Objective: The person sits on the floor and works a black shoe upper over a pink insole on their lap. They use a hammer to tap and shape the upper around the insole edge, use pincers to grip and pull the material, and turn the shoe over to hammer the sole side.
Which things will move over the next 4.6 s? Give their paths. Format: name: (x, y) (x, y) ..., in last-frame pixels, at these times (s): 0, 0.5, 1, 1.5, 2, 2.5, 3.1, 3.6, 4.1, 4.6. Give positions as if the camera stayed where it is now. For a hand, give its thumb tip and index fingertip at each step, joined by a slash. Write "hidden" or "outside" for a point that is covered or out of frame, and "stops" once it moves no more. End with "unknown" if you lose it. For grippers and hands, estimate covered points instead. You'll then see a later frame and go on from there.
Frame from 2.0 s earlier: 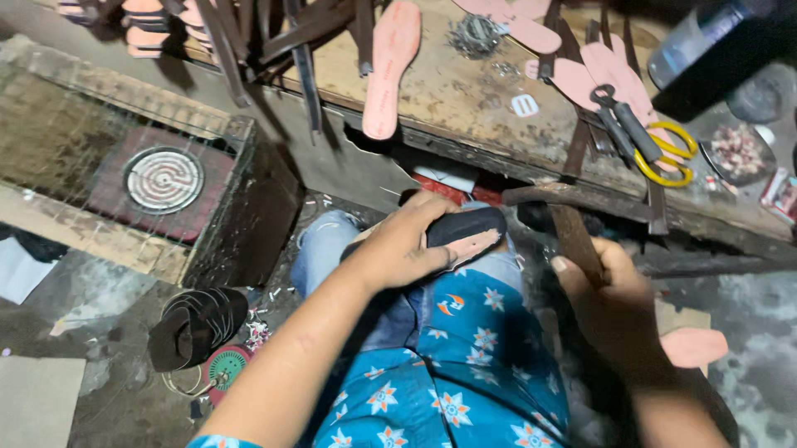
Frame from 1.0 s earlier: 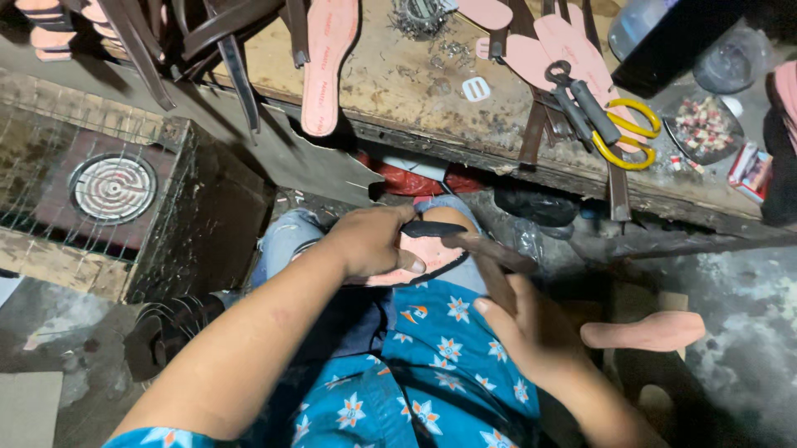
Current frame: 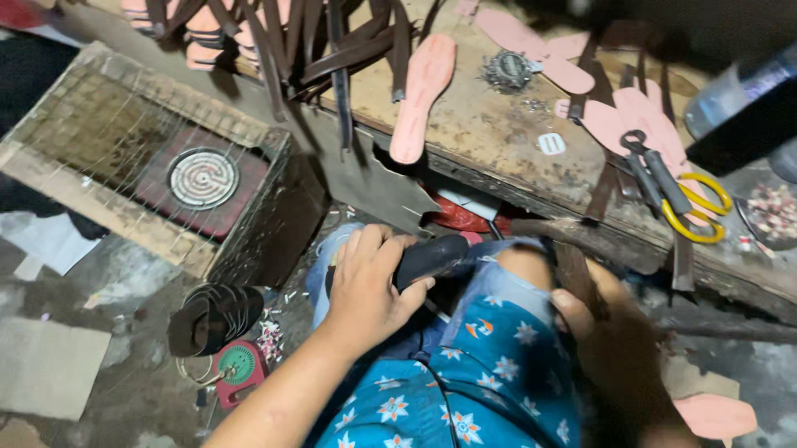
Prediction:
black shoe on wooden last with pink insole: (413, 261) (414, 263) (396, 277) (393, 276) (401, 288) (395, 276) (326, 239) (385, 251) (416, 223) (379, 292)
wooden-handled cobbler's hammer: (573, 270) (535, 276) (558, 308) (550, 300) (564, 323) (571, 291) (542, 164) (545, 180) stops
left hand: (426, 285)/(413, 241) (439, 282)/(426, 239) (465, 289)/(463, 258) (464, 288)/(462, 258) (463, 296)/(468, 271) (463, 292)/(464, 264) (322, 222)/(319, 201) (248, 208)/(316, 183) (371, 293)/(372, 232) (356, 287)/(373, 249)
right hand: (560, 296)/(568, 259) (533, 297)/(539, 263) (541, 322)/(558, 291) (544, 309)/(542, 282) (546, 332)/(567, 308) (562, 306)/(574, 275) (541, 187)/(555, 166) (445, 276)/(431, 250) (466, 207)/(442, 202) (412, 288)/(410, 272)

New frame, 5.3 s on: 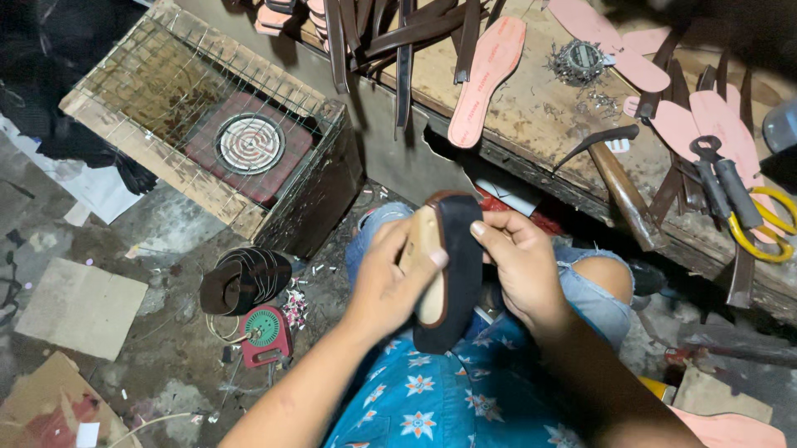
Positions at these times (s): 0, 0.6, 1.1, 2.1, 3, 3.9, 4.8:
black shoe on wooden last with pink insole: (446, 271) (396, 280) (396, 280) (393, 282) (384, 287) (438, 301) (405, 279)
left hand: (423, 245)/(421, 230) (381, 217)/(389, 191) (380, 218)/(385, 193) (371, 205)/(370, 218) (400, 259)/(379, 196) (449, 311)/(417, 248) (423, 301)/(388, 233)
right hand: (477, 227)/(470, 220) (423, 239)/(415, 216) (405, 195)/(406, 193) (395, 187)/(405, 194) (394, 231)/(393, 210) (445, 328)/(463, 281) (433, 314)/(426, 328)

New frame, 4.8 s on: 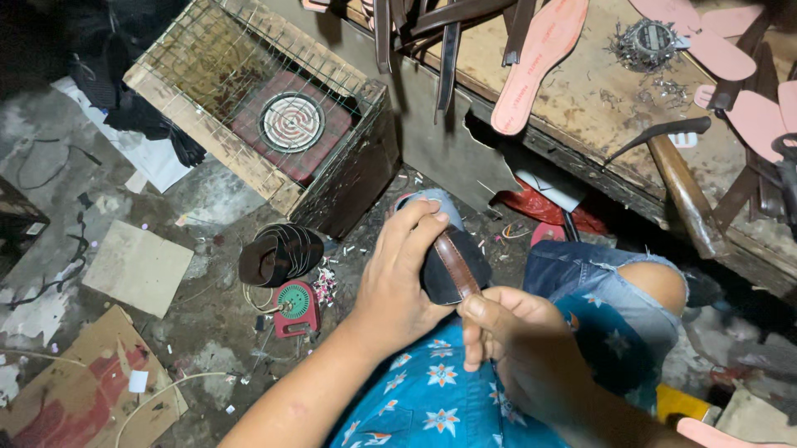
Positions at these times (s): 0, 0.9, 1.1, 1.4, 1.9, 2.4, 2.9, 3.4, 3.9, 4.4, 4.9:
black shoe on wooden last with pink insole: (453, 266) (435, 301) (438, 284) (422, 224) (465, 221) (500, 267) (468, 166) (431, 162) (437, 180) (443, 214) (441, 231)
grey-handled pincers: (790, 168) outside outside outside (523, 302) (561, 326) (513, 206) (461, 156) (487, 207) (524, 252) (498, 276)
left hand: (471, 291)/(442, 216) (456, 334)/(440, 269) (449, 322)/(443, 262) (439, 259)/(414, 170) (470, 253)/(458, 167) (511, 292)/(505, 218) (478, 192)/(458, 107) (430, 176)/(418, 84) (432, 184)/(436, 126) (440, 241)/(430, 153) (444, 261)/(434, 178)

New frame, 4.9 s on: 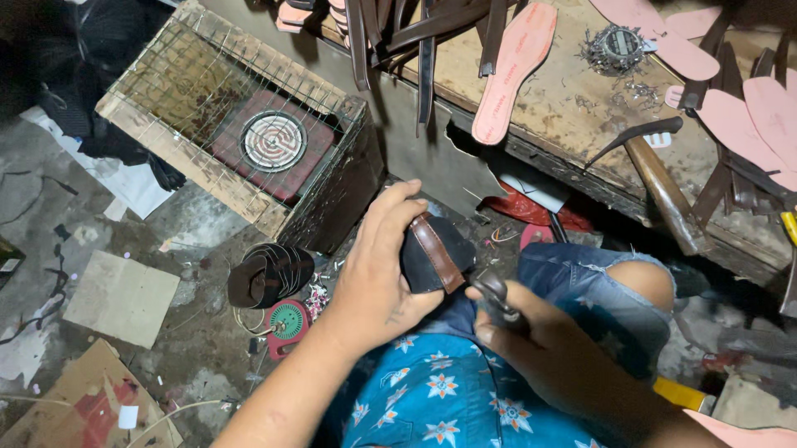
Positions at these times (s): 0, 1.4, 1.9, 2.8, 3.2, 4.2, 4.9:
black shoe on wooden last with pink insole: (435, 255) (430, 241) (431, 279) (432, 281) (440, 283) (423, 288) (422, 291)
grey-handled pincers: (498, 305) (503, 205) (476, 242) (497, 240) (499, 245) (438, 234) (439, 238)
left hand: (440, 283)/(424, 203) (399, 253)/(396, 206) (424, 261)/(431, 231) (410, 257)/(433, 237) (438, 261)/(438, 247) (430, 246)/(414, 197) (427, 244)/(412, 204)
right hand: (481, 332)/(473, 303) (473, 232)/(468, 199) (440, 289)/(451, 191) (466, 246)/(462, 204) (481, 237)/(465, 225) (432, 281)/(404, 209) (431, 285)/(409, 219)

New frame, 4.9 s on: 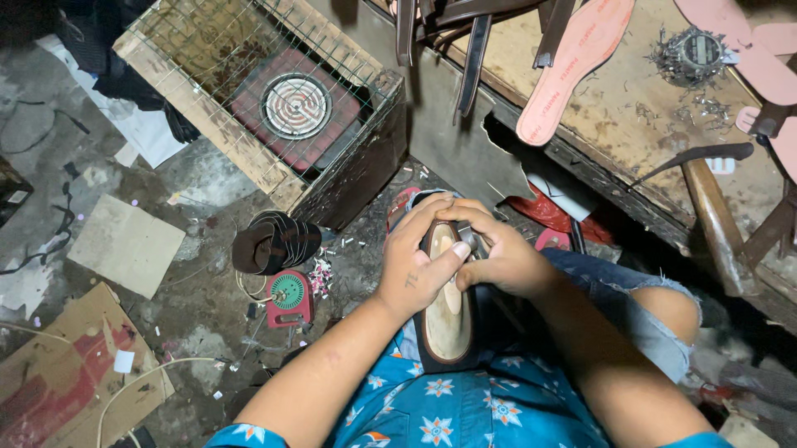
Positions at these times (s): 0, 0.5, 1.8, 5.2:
black shoe on wooden last with pink insole: (447, 296) (508, 332) (490, 242) (245, 169)
grey-handled pincers: (471, 240) (616, 333) (607, 236) (600, 255)
left hand: (461, 248)/(450, 201) (478, 310)/(502, 310) (437, 317)/(459, 254) (258, 151)/(228, 151)
right hand: (456, 290)/(440, 215) (583, 371)/(587, 308) (561, 258)/(582, 226) (577, 246)/(597, 245)

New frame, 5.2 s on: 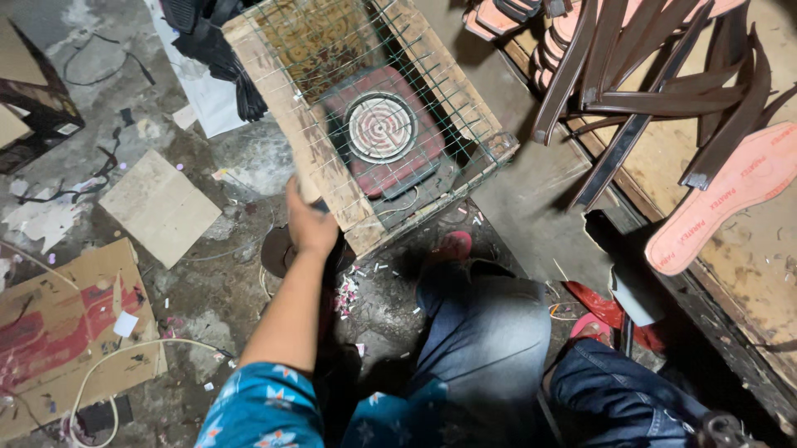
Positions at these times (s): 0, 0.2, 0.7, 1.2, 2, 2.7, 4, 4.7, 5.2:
black shoe on wooden last with pink insole: (310, 195) (257, 245) (573, 402) (642, 439) (630, 439) (633, 437) (589, 413) (583, 405) (596, 419)
grey-handled pincers: (725, 433) (716, 434) outside outside outside outside outside outside (546, 434)
left hand: (333, 180)/(296, 168) (272, 256)/(269, 246) (504, 415)/(534, 362) outside/(630, 405) outside/(643, 420) (668, 447)/(646, 401) (523, 398)/(529, 344) (552, 411)/(550, 355) (516, 416)/(556, 400)
right hand: (693, 409)/(720, 416) (682, 411)/(709, 414) outside outside outside outside outside (618, 444)/(672, 435) outside/(550, 421)

